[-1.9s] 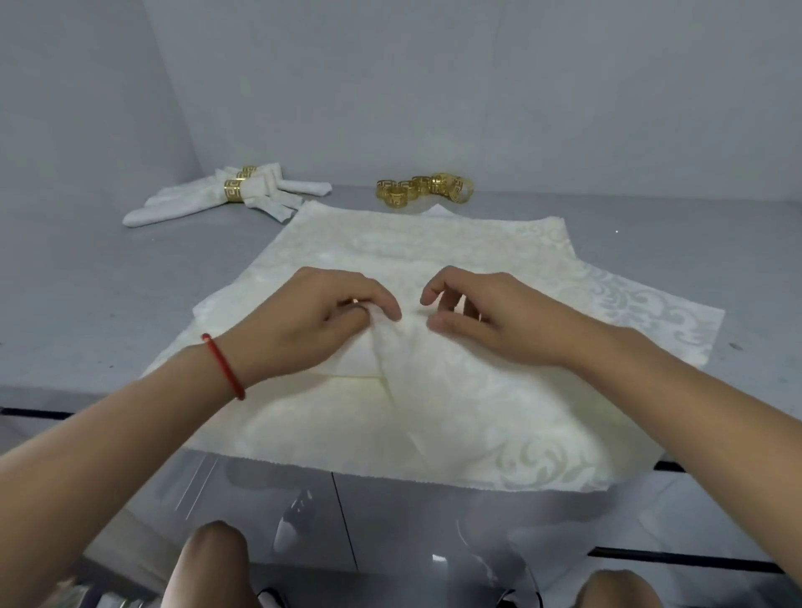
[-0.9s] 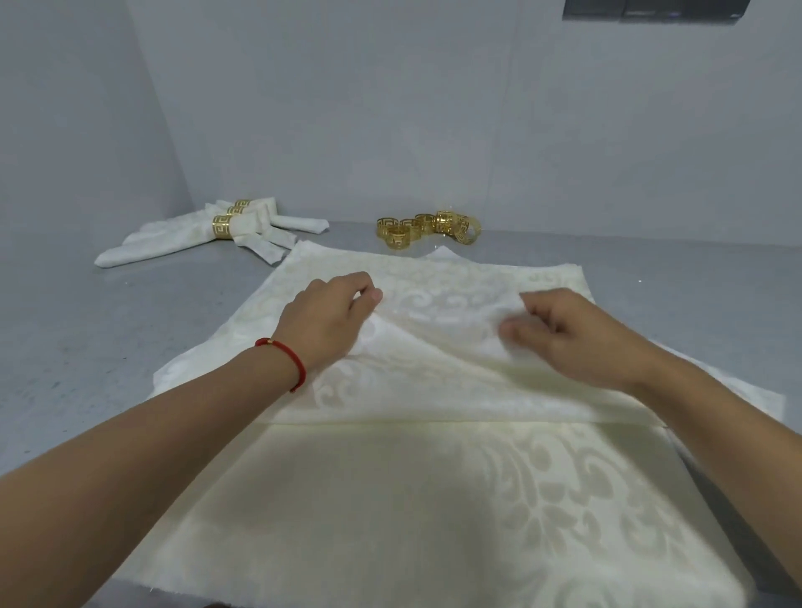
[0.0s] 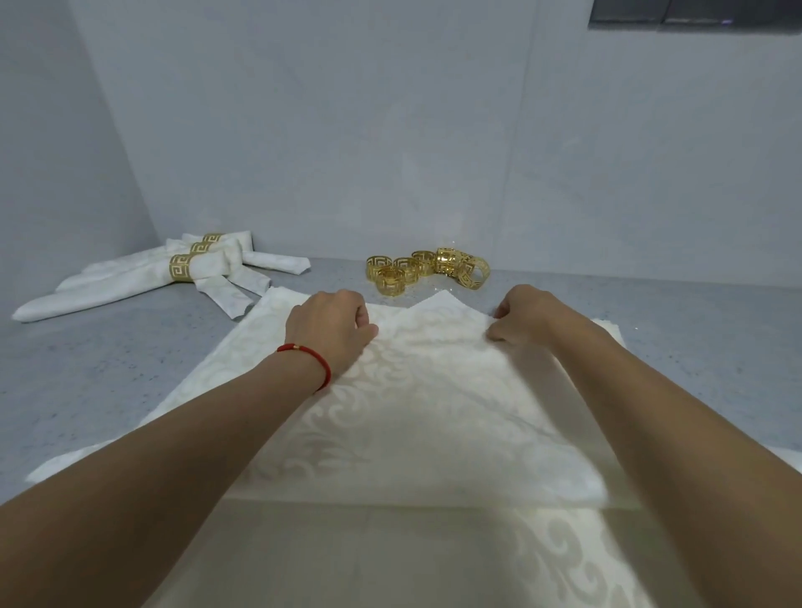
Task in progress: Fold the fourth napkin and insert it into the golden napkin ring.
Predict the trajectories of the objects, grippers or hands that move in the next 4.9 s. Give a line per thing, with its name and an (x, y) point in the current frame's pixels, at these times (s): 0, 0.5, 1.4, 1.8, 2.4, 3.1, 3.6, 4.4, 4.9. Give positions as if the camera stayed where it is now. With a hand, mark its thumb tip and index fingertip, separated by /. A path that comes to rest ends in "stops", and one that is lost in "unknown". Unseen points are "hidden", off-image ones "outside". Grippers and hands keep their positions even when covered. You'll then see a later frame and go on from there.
white patterned cloth napkin: (432, 407) (436, 416) (448, 422) (444, 423) (447, 428) (447, 427) (450, 424) (455, 428) (458, 439)
left hand: (370, 321)/(359, 328) (440, 324)/(449, 316) (441, 299)/(438, 304) (428, 303)/(440, 301) (432, 313)/(428, 320) (418, 319)/(424, 324) (416, 329)/(429, 340) (394, 343)/(403, 345) (374, 372)/(406, 374)
right hand: (498, 334)/(506, 332) (481, 298)/(491, 300) (471, 302)/(460, 304) (465, 309)/(455, 307) (461, 318)/(460, 318) (463, 330)/(462, 324) (486, 347)/(471, 346) (513, 354)/(503, 352) (536, 377)/(517, 375)

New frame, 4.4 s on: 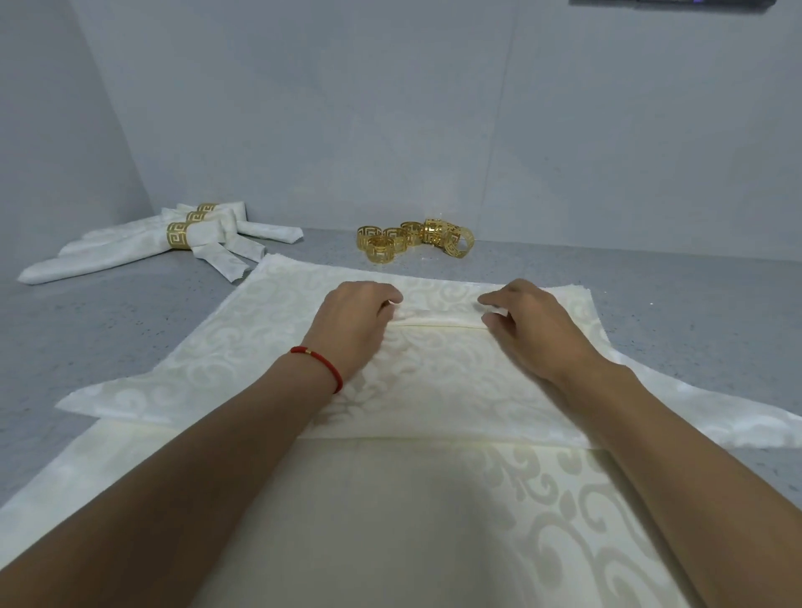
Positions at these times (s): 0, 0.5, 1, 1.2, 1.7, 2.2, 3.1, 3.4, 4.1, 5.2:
white patterned cloth napkin: (439, 379) (440, 385) (438, 383) (442, 377) (442, 369) (442, 365) (446, 360) (436, 362) (399, 366) (504, 378)
left hand: (383, 302)/(392, 305) (366, 326)/(395, 329) (378, 325)/(376, 325) (360, 329)/(382, 336) (374, 322)/(374, 325) (369, 339)/(384, 329) (379, 349)/(387, 343) (377, 346)/(373, 362) (392, 360)/(375, 357) (427, 356)/(407, 360)
right hand: (492, 312)/(484, 311) (511, 331)/(495, 330) (518, 338)/(509, 334) (521, 348)/(503, 343) (520, 338)/(513, 333) (508, 344)/(505, 344) (513, 363)/(513, 355) (478, 326)/(489, 333) (396, 358)/(427, 358) (511, 344)/(511, 360)

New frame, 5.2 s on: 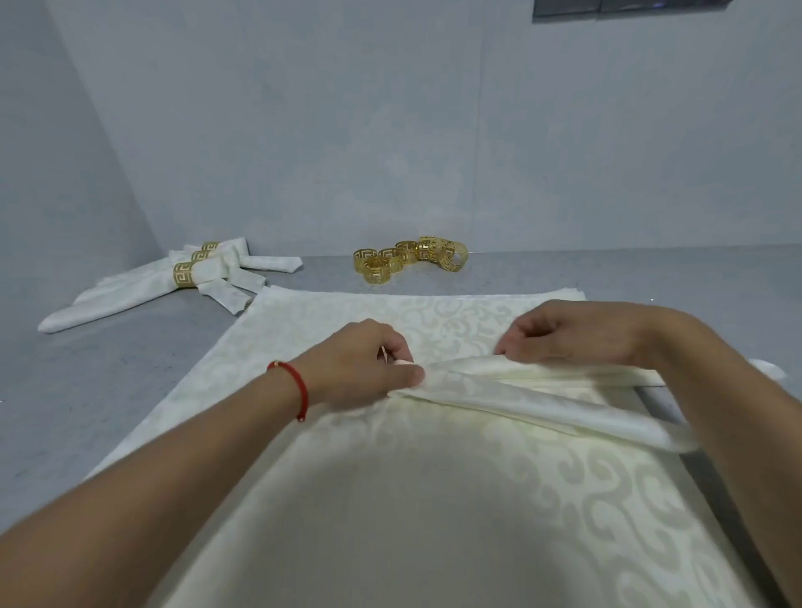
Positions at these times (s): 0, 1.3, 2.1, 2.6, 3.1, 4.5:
white patterned cloth napkin: (501, 386) (449, 383) (442, 389) (416, 393) (430, 370) (323, 313)
left hand: (423, 370)/(404, 376) (432, 360)/(402, 383) (448, 360)/(407, 380) (450, 368)/(417, 367) (449, 355)/(427, 361) (282, 327)/(277, 327)
right hand: (505, 351)/(508, 367) (464, 358)/(499, 359) (445, 371)/(467, 362) (467, 379)/(454, 371) (458, 351)/(445, 341) (394, 270)/(386, 259)

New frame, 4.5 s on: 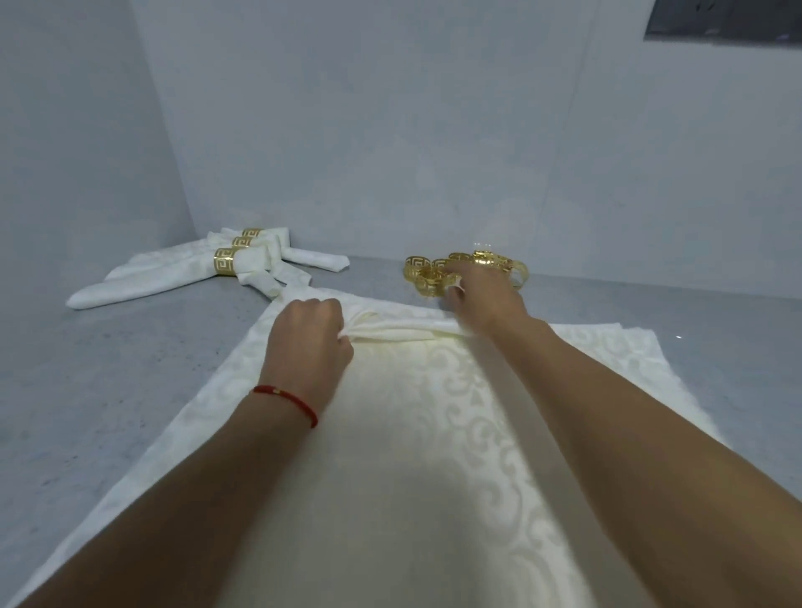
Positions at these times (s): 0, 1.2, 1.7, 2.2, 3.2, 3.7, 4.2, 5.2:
white patterned cloth napkin: (382, 326) (397, 311) (404, 322) (417, 330) (424, 342) (423, 330) (426, 343) (397, 336)
golden napkin ring: (432, 285) (485, 322) (440, 335) (449, 328) (447, 330) (415, 331) (423, 338) (397, 325)
left hand: (336, 336)/(331, 335) (334, 324)/(330, 319) (365, 338)/(363, 331) (370, 343)/(374, 350) (386, 363)/(411, 347) (382, 341)/(384, 336) (428, 336)/(418, 334) (371, 321)/(374, 317)
right hand: (454, 286)/(444, 271) (482, 346)/(478, 299) (439, 356)/(448, 321) (452, 352)/(448, 308) (454, 353)/(443, 312) (420, 339)/(422, 299) (448, 315)/(443, 331) (431, 303)/(453, 321)

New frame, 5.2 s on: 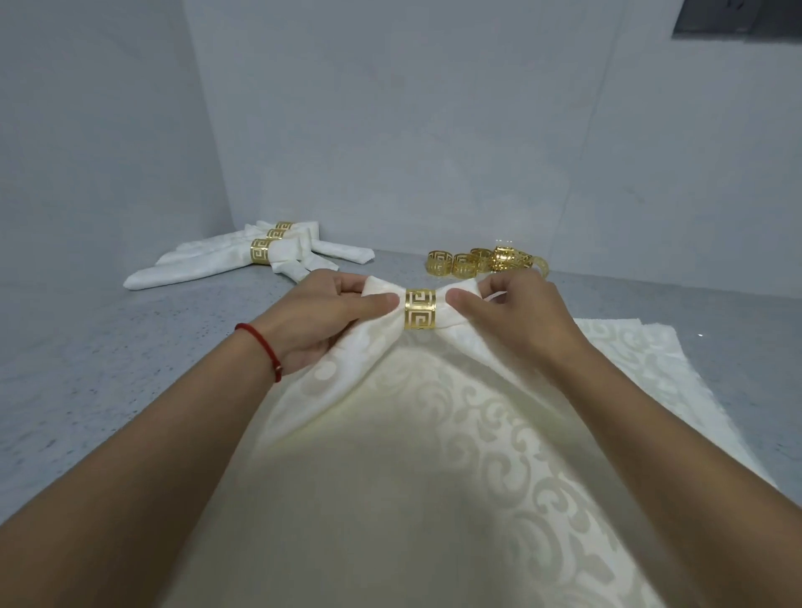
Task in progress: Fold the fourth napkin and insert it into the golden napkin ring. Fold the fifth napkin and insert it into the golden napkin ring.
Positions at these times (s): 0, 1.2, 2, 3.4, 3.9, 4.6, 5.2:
white patterned cloth napkin: (420, 320) (252, 269) (242, 268) stops
golden napkin ring: (420, 308) (244, 260) (251, 262) stops
white patterned cloth napkin: (445, 445) (445, 445) (445, 445) (469, 450) (498, 469) (587, 570) (572, 562)
left hand: (396, 304)/(399, 301) (221, 246)/(224, 239) (279, 305)/(295, 298) (390, 342)/(386, 349) (407, 324)/(399, 327) (602, 592)/(590, 520) outside
right hand: (452, 289)/(473, 308) (276, 256)/(287, 252) (479, 304)/(480, 308) (695, 353)/(698, 361) (733, 369)/(744, 371) outside outside

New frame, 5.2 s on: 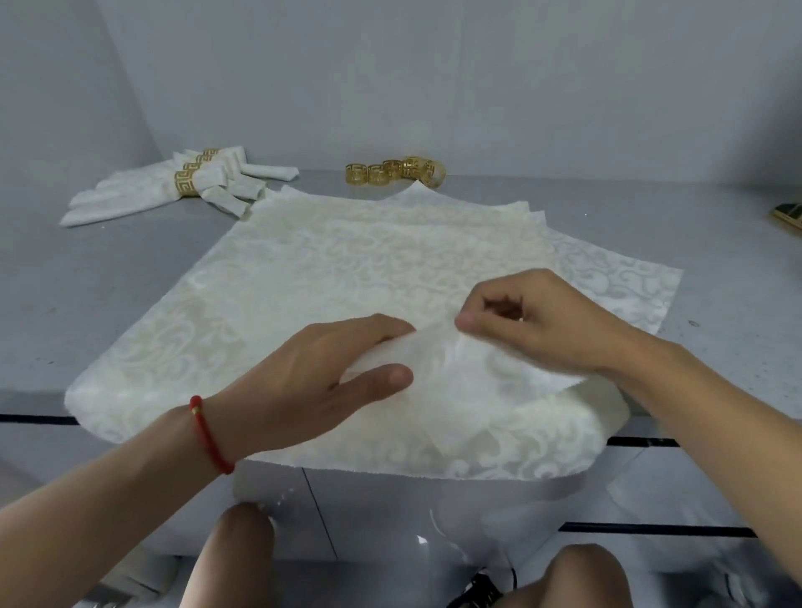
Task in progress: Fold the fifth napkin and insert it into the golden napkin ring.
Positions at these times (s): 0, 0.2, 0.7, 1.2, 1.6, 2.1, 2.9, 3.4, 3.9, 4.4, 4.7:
white patterned cloth napkin: (420, 313) (422, 300) (417, 276) (409, 292) (405, 288) (404, 293) (410, 303) (411, 298) (412, 305) stops
left hand: (413, 366)/(421, 331) (379, 332)/(407, 261) (349, 255)/(344, 279) (354, 220)/(340, 237) (357, 215)/(346, 222) (350, 218)/(354, 217) (407, 219)/(403, 208) (391, 199)/(389, 208) (397, 198)/(403, 198) (398, 202)/(404, 194) (395, 201)/(398, 203)
right hand: (458, 321)/(472, 343) (444, 282)/(465, 305) (471, 313)/(451, 272) (460, 234)/(485, 254) (446, 202)/(470, 213) (457, 221)/(465, 220) (424, 202)/(422, 203) (426, 204)/(422, 205) stops

